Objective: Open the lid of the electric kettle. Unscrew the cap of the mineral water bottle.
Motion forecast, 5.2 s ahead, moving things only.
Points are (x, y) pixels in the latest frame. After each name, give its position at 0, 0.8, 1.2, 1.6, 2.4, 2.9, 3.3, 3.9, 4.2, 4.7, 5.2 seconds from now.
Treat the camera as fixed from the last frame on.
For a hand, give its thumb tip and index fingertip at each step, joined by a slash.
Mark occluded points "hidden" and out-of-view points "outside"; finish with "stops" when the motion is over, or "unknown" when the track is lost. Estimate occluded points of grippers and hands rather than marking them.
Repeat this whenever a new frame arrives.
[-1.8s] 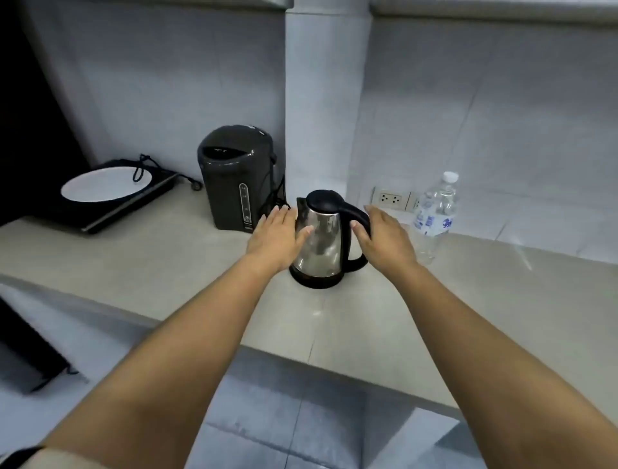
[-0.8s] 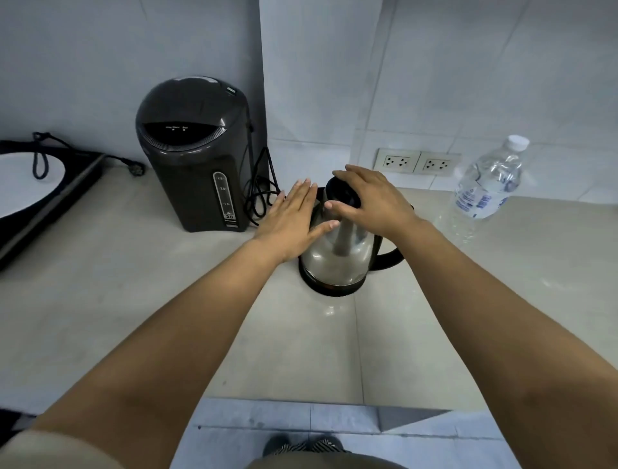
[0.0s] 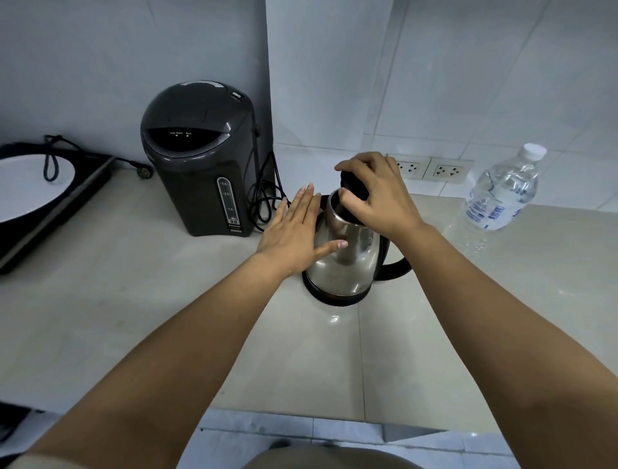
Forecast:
stainless steel electric kettle: (344, 250) (349, 249) (349, 249) (349, 250) (348, 249) (360, 245) (337, 253) (259, 317) (257, 302) (254, 291) (254, 291)
left hand: (344, 240)/(315, 189) (343, 232)/(314, 189) (343, 229)/(313, 188) (343, 230)/(312, 190) (340, 231)/(312, 193) (352, 231)/(320, 189) (328, 247)/(286, 202) (238, 336)/(190, 290) (238, 325)/(189, 280) (244, 309)/(192, 271) (352, 364)/(319, 310)
right hand: (345, 189)/(339, 168) (420, 170)/(422, 150) (418, 188)/(430, 173) (421, 191)/(438, 171) (408, 242)/(428, 224) (422, 237)/(428, 234) (404, 234)/(409, 224) (322, 279)/(326, 267) (314, 268)/(320, 258) (322, 268)/(331, 241) (401, 314)/(413, 285)

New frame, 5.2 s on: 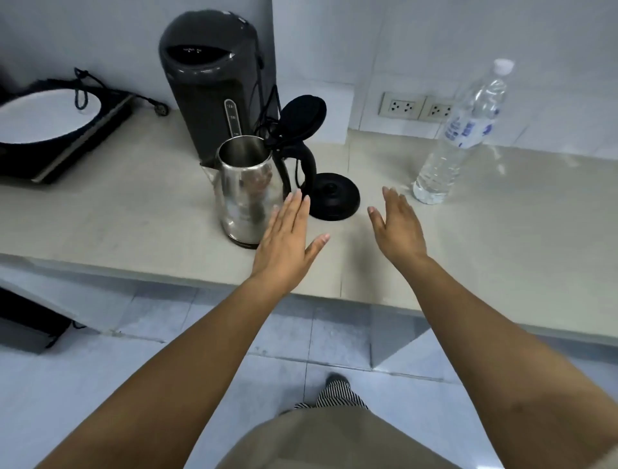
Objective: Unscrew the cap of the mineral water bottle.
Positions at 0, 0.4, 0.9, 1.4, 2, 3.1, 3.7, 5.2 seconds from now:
clear plastic water bottle: (462, 134) (462, 134) (462, 134) (465, 135) (435, 164) (375, 194) (369, 191) (369, 190)
white bottle cap: (503, 67) (503, 67) (503, 67) (504, 67) (475, 88) (397, 118) (391, 116) (395, 110)
left hand: (325, 230)/(302, 191) (407, 216)/(388, 182) (463, 163)/(435, 134) (479, 143)/(446, 119) (448, 176)/(417, 143) (400, 186)/(348, 136) (392, 188)/(352, 135) (387, 198)/(334, 150)
right hand: (373, 207)/(388, 188) (458, 188)/(483, 172) (505, 96)/(524, 80) (498, 70)/(499, 75) (468, 88)/(469, 94) (372, 115)/(401, 115) (371, 119)/(385, 113) (370, 115)/(393, 105)

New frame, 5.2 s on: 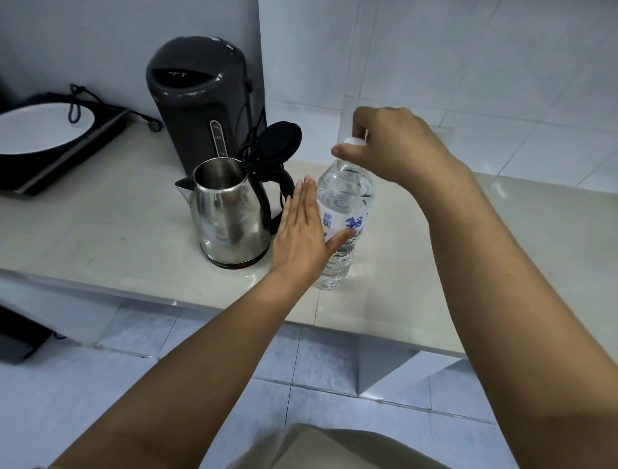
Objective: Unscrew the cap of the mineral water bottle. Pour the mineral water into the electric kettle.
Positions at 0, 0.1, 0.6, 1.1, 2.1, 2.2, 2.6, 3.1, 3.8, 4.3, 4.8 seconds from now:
clear plastic water bottle: (341, 217) (342, 216) (342, 219) (342, 216) (340, 218) (340, 219) (337, 216) (333, 218) (214, 241) (177, 234) (156, 232)
white bottle cap: (354, 143) (355, 143) (384, 184) (373, 257) (376, 264) (376, 264) (376, 264) (376, 264) hidden hidden hidden
left hand: (354, 226)/(304, 177) (355, 225)/(305, 177) (353, 227)/(306, 177) (354, 226)/(306, 180) (351, 228)/(305, 185) (350, 232)/(304, 190) (346, 243)/(304, 203) (352, 254)/(298, 200) (251, 252)/(172, 200) (208, 252)/(139, 185) (183, 254)/(141, 177)
right hand: (335, 145)/(359, 137) (343, 145)/(349, 137) (376, 185)/(377, 177) (375, 259)/(376, 251) (359, 153)/(370, 128) (342, 162)/(357, 135) (340, 164)/(344, 157) (343, 160)/(341, 156) (207, 159)/(204, 162) (244, 159)/(255, 128) (264, 152)/(275, 128)

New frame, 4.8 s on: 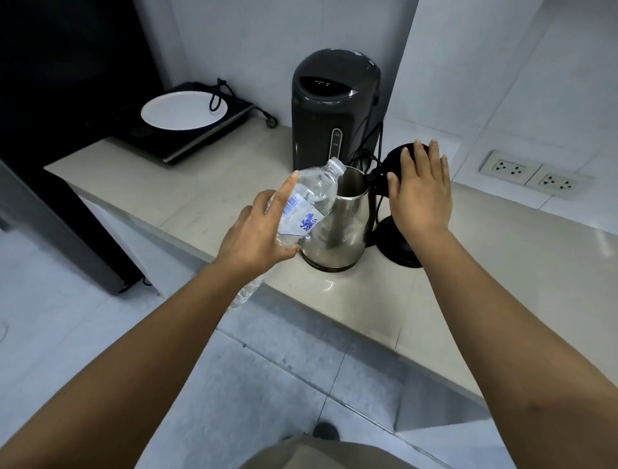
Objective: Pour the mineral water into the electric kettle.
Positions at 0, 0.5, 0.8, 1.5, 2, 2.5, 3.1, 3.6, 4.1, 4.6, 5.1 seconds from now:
clear plastic water bottle: (287, 224) (264, 222) (256, 212) (248, 202) stops
left hand: (301, 249)/(290, 173) (282, 244)/(299, 169) (275, 236)/(299, 165) (270, 225)/(303, 156) (271, 226)/(301, 155) (267, 225)/(298, 153) (269, 225)/(299, 153) (269, 225)/(300, 153) stops

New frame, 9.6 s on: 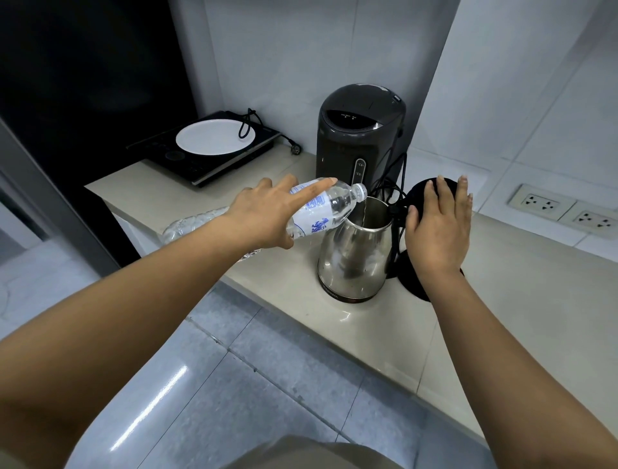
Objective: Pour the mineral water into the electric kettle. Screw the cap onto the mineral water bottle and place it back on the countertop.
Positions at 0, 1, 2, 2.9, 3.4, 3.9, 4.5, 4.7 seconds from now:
clear plastic water bottle: (269, 218) (268, 219) (353, 249) (483, 291) (479, 291) (469, 295) stops
white bottle cap: hidden hidden hidden (495, 349) (515, 314) (543, 265) (518, 226) (518, 223)
left hand: (291, 241)/(330, 172) (289, 243)/(328, 175) (372, 275)/(354, 184) (503, 323)/(478, 239) (500, 331)/(464, 245) (491, 306)/(448, 226) (497, 298)/(457, 221) (496, 296)/(458, 219)
right hand: (420, 204)/(437, 183) (419, 205)/(437, 184) (453, 225)/(472, 199) (500, 367)/(498, 335) (514, 363)/(508, 352) (547, 268)/(549, 251) (526, 232)/(520, 196) (520, 233)/(504, 206)

